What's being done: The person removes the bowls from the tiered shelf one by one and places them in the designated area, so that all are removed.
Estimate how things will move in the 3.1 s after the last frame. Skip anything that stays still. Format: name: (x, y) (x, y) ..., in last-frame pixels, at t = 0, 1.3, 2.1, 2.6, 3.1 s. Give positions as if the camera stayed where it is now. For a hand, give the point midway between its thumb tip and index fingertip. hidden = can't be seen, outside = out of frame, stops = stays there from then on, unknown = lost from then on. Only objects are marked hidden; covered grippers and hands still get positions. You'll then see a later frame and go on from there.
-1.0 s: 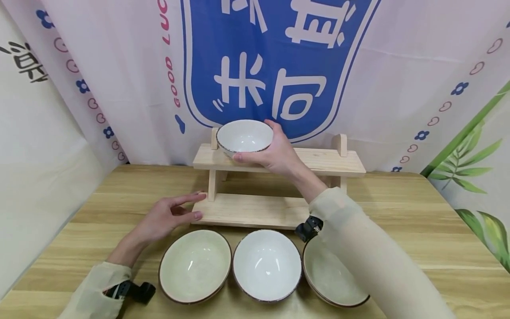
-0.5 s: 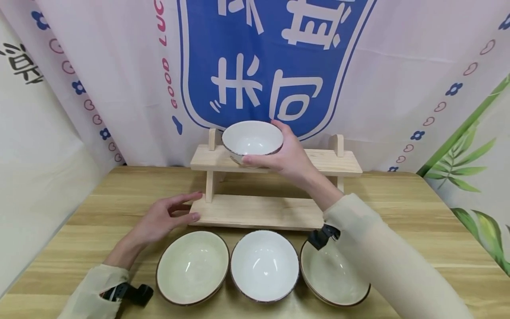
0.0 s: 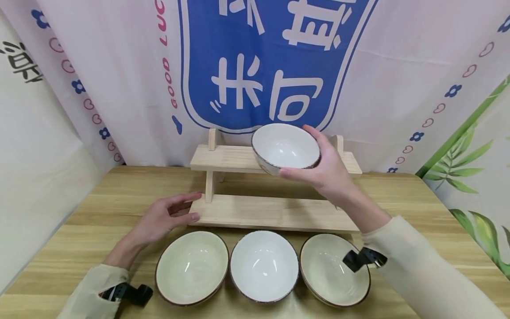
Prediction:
white bowl with patterned exterior: (285, 150) (378, 219) (407, 262) (407, 272) (405, 273)
right hand: (286, 147) (378, 221) (408, 258) (408, 266) (405, 271)

